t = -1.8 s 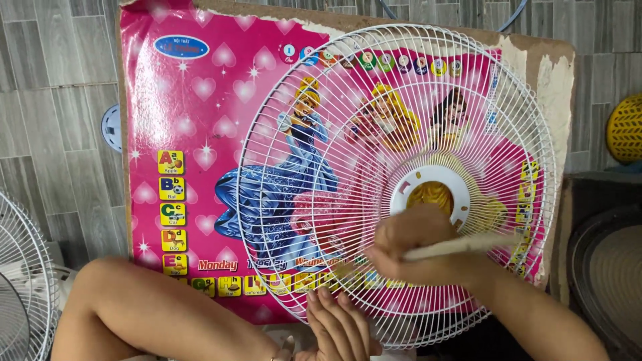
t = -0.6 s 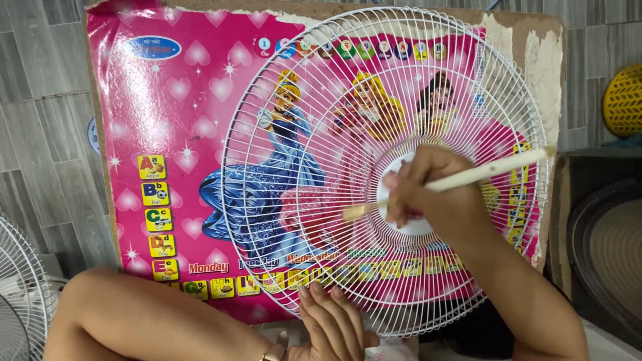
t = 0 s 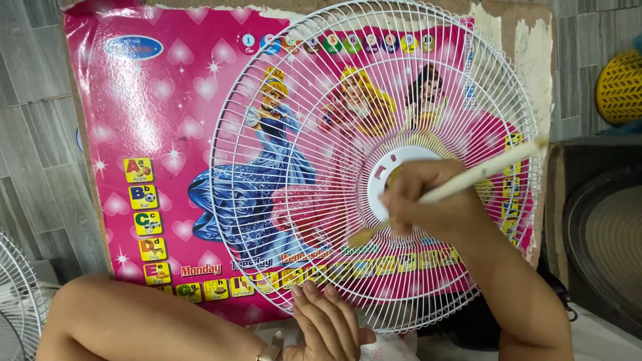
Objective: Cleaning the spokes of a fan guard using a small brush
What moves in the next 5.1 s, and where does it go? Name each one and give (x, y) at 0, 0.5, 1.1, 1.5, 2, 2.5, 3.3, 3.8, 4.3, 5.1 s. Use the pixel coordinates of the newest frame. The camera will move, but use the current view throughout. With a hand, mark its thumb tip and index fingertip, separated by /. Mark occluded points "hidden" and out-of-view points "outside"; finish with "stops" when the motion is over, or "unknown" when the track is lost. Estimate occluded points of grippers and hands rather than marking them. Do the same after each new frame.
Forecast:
white and gold toothbrush: (449, 189) (477, 181) (450, 192) (432, 209) (417, 221) (417, 242) (442, 217) (465, 183) (447, 258) (444, 267)
left hand: (378, 315)/(326, 286) (376, 320)/(325, 285) (369, 313)/(326, 291) (360, 303)/(327, 289) (374, 315)/(326, 286) (370, 312)/(326, 289) (372, 312)/(326, 287) (375, 315)/(326, 288) (379, 321)/(327, 288) (384, 324)/(330, 288)
right hand: (386, 201)/(414, 211) (400, 187)/(426, 199) (391, 217)/(406, 209) (376, 215)/(392, 211) (357, 242)/(375, 238) (355, 262)/(388, 258) (377, 233)/(414, 244) (414, 174)/(431, 193) (368, 294)/(402, 280) (374, 289)/(413, 283)

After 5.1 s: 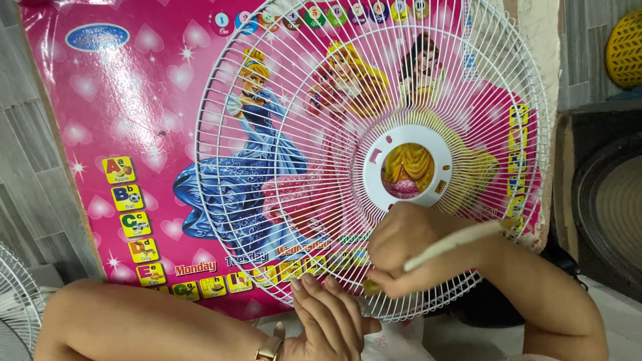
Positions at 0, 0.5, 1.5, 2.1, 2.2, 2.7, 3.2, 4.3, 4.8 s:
white and gold toothbrush: (439, 248) (420, 232) (438, 217) (448, 187) (444, 192) (453, 175) (520, 243) (511, 235) (482, 258)
right hand: (368, 275)/(408, 267) (355, 259)/(394, 256) (373, 253)/(412, 246) (383, 235)/(423, 225) (385, 236)/(432, 221) (390, 226)/(434, 214) (416, 236)/(455, 250) (411, 236)/(433, 249) (401, 243)/(422, 252)

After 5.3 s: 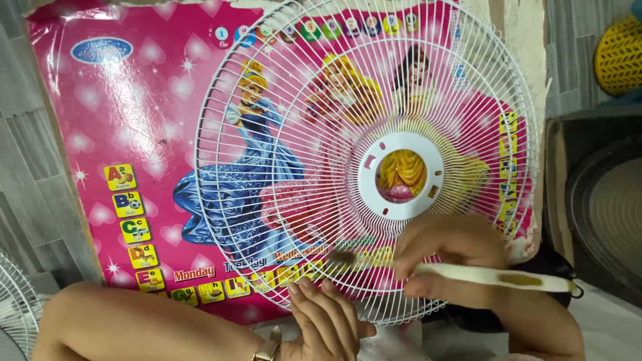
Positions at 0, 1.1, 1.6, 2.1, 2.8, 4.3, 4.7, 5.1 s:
white and gold toothbrush: (456, 272) (431, 263) (435, 246) (446, 253) (516, 217) (465, 244) (555, 187) (476, 225)
right hand: (406, 293)/(410, 270) (379, 262)/(401, 267) (380, 255)/(409, 245) (384, 230)/(402, 246) (433, 209)/(452, 221) (391, 230)/(415, 258) (484, 164)/(505, 193) (403, 210)/(425, 222)

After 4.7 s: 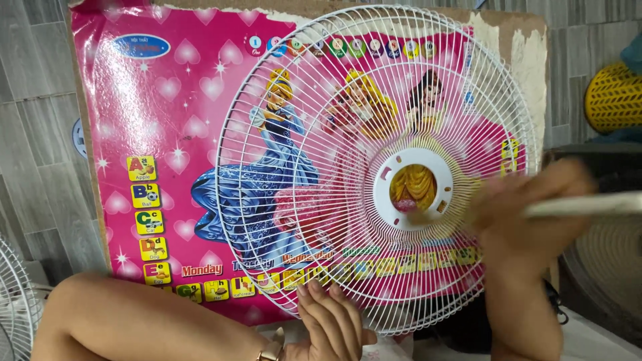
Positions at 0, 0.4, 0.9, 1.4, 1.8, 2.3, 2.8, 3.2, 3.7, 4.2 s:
white and gold toothbrush: (552, 208) (480, 238) (460, 257) (444, 262) (535, 231) (452, 278) (463, 245) (449, 238) (463, 233) (465, 219)
left hand: (379, 315)/(330, 284) (377, 312)/(329, 284) (378, 316)/(328, 282) (381, 313)/(331, 281) (385, 317)/(332, 282) (383, 317)/(328, 283) (347, 292)/(323, 288) (377, 311)/(325, 286) (366, 304)/(322, 288) (377, 311)/(325, 283)
right hand: (488, 184)/(507, 210) (413, 221)/(433, 232) (411, 228)/(418, 244) (398, 228)/(411, 238) (526, 240)/(488, 227) (390, 290)/(431, 281) (412, 286)/(449, 264) (397, 277)/(427, 256) (409, 269)/(441, 253) (409, 255)/(445, 246)

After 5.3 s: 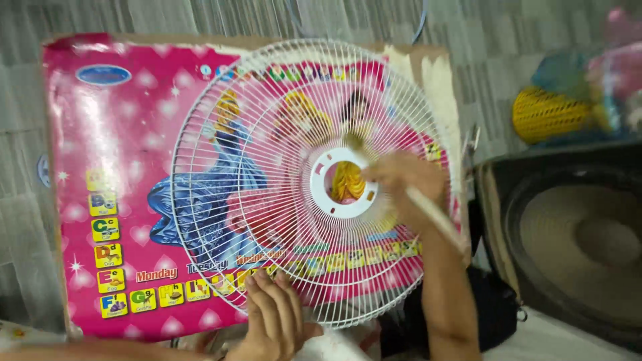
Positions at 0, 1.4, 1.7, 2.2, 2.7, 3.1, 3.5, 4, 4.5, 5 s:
white and gold toothbrush: (416, 198) (356, 247) (415, 271) (349, 172) (346, 178) (350, 190) (365, 180) (369, 169) (382, 155) (388, 165)
white wire fan guard: (321, 183) (331, 196) (325, 183) (323, 168) (329, 171) (337, 165) (336, 171) (340, 170) (335, 173) (336, 175)
left hand: (321, 313)/(274, 271) (276, 260)/(276, 179) (290, 258)/(271, 206) (296, 271)/(293, 254) (285, 284)/(298, 264) (278, 308)/(304, 267) (289, 295)/(301, 268) (289, 300)/(303, 267) (294, 294)/(299, 266) (299, 283)/(288, 272)
right hand: (381, 181)/(371, 180) (326, 222)/(346, 216) (382, 228)/(360, 214) (289, 175)/(315, 178) (291, 187)/(316, 195) (292, 195)/(311, 207) (307, 190)/(325, 195) (313, 188)/(336, 192) (332, 163)/(351, 169) (333, 183)/(354, 188)

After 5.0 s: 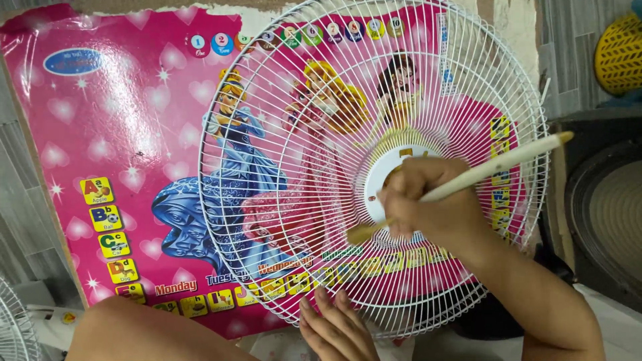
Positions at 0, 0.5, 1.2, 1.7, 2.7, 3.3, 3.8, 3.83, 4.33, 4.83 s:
white and gold toothbrush: (461, 183) (467, 185) (482, 223) (422, 326) (440, 263) (448, 250) (461, 233) (466, 230) (474, 213) (484, 200)
left hand: (340, 295)/(328, 289) (334, 300)/(337, 285) (330, 309)/(339, 287) (346, 306)/(339, 295) (334, 313)/(332, 307) (333, 314)/(336, 304) (333, 310)/(333, 303) (332, 311)/(334, 303) (335, 308)/(334, 303) (334, 308)/(329, 306)
right hand: (383, 200)/(412, 211) (387, 192)/(416, 201) (394, 207)/(402, 208) (366, 333)/(392, 319) (357, 278)/(395, 281) (366, 265)/(403, 273) (376, 242)/(408, 258) (381, 244)/(417, 259) (391, 233)/(430, 246) (397, 220)/(426, 238)

